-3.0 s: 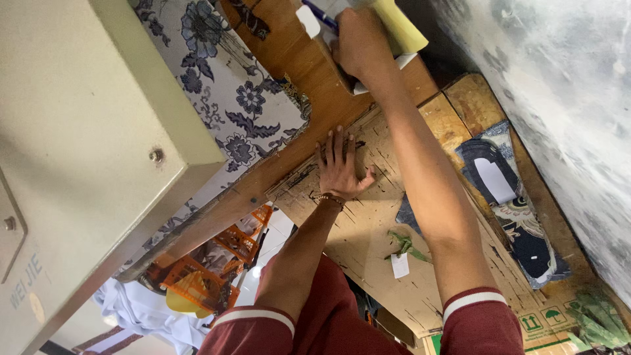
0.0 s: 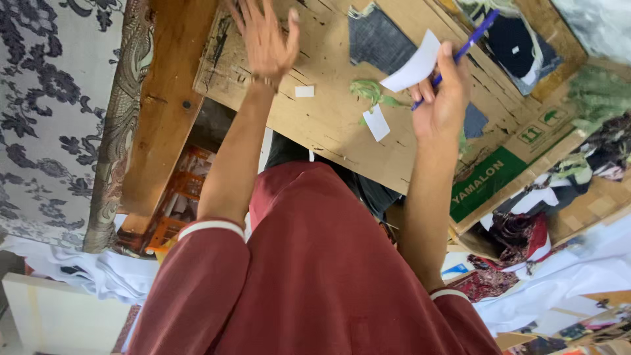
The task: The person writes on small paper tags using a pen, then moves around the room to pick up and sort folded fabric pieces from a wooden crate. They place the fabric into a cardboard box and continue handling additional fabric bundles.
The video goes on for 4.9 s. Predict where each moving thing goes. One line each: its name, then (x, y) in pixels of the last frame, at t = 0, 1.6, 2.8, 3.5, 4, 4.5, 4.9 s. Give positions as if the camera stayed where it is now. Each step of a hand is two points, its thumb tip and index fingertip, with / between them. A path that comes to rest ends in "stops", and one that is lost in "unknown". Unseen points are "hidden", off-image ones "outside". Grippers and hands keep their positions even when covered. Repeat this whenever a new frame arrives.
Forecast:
blue ballpoint pen: (457, 57) (437, 174) hidden hidden (476, 78) (440, 80) (432, 77)
white paper tag: (414, 65) (402, 174) hidden (412, 71) (409, 73) (407, 74) (400, 58)
left hand: (291, 12)/outside (362, 110)/(361, 104) (390, 109)/(377, 104) (413, 96)/(408, 83) (418, 97)/(408, 79) (417, 97)/(407, 75) (416, 97)/(408, 73)
right hand: (450, 51)/(443, 57) (424, 174)/(418, 174) unknown

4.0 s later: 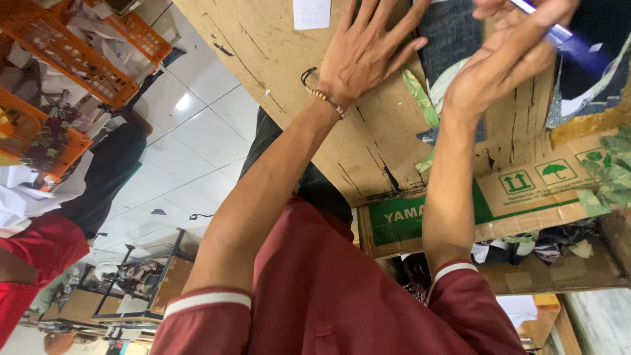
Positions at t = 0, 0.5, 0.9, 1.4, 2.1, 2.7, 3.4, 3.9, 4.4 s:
blue ballpoint pen: (557, 35) (490, 6) outside outside outside stops
right hand: (530, 22)/outside outside outside outside outside outside outside stops

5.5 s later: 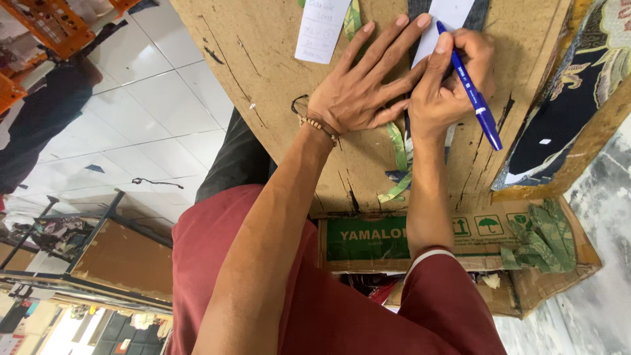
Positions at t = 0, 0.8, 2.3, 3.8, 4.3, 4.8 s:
blue ballpoint pen: (469, 86) (479, 91) (484, 93) (481, 92) (471, 104) (473, 100)
right hand: (448, 37)/(448, 43) (454, 47)/(453, 49) (463, 42)/(460, 46) (464, 44)/(460, 48) (451, 57)/(450, 55) (452, 55)/(451, 54)

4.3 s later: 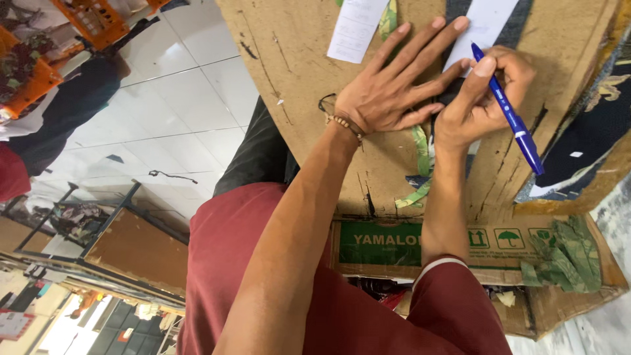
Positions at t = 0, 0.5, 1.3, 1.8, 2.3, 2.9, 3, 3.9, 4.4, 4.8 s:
blue ballpoint pen: (507, 108) (508, 104) (503, 105) (507, 105) (502, 107) (504, 105) (507, 106) (500, 116) (490, 112) (503, 116)
white paper tag: (481, 28) (478, 32) (476, 35) stops
right hand: (490, 60)/(488, 58) (490, 58)/(488, 57) (489, 55)/(486, 59) (491, 54)/(489, 57) (493, 54)/(489, 58) (496, 55)/(493, 58) (496, 54)/(492, 59) (486, 68)/(485, 71) (471, 63)/(476, 65) (489, 64)/(489, 68)

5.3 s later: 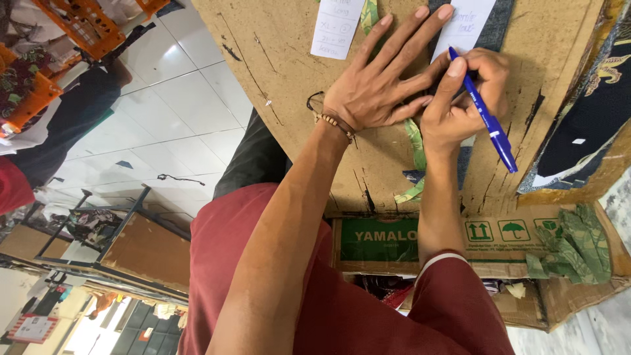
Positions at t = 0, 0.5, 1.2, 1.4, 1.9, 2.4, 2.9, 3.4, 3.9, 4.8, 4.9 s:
left hand: (427, 96)/(448, 52) (427, 98)/(446, 51) (425, 98)/(438, 46) (424, 98)/(437, 48) (424, 99)/(436, 48) (423, 99)/(435, 48) (424, 99)/(436, 47) (424, 99)/(435, 48) (425, 100)/(434, 49) (426, 97)/(437, 43) (426, 95)/(435, 42)
right hand: (461, 62)/(463, 62) (461, 59)/(464, 58) (456, 58)/(460, 60) (455, 56)/(460, 58) (459, 57)/(462, 60) (467, 57)/(467, 61) (470, 63)/(473, 63) (472, 57)/(474, 60) (474, 60)/(476, 61) (473, 70)/(470, 71) (471, 69)/(469, 70)

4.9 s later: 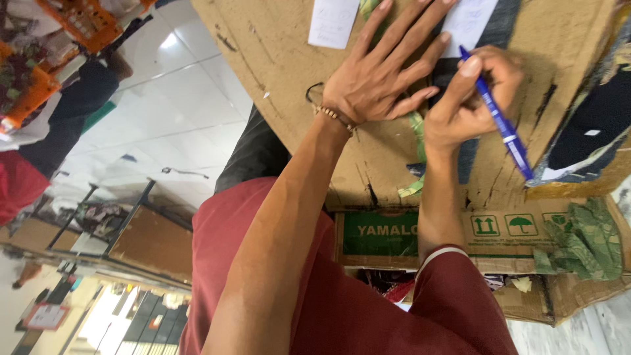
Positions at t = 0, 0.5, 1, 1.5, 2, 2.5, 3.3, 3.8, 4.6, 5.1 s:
blue ballpoint pen: (496, 112) (481, 108) (477, 106) (489, 116) (478, 116) stops
right hand: (477, 61)/(474, 62) (462, 61)/(465, 61) (455, 56)/(459, 58) (480, 63)/(482, 64) (457, 66)/(464, 66) (455, 61)/(463, 62) (457, 59)/(465, 63) (463, 63)/(469, 66) (469, 59)/(474, 64) (470, 62)/(473, 67)

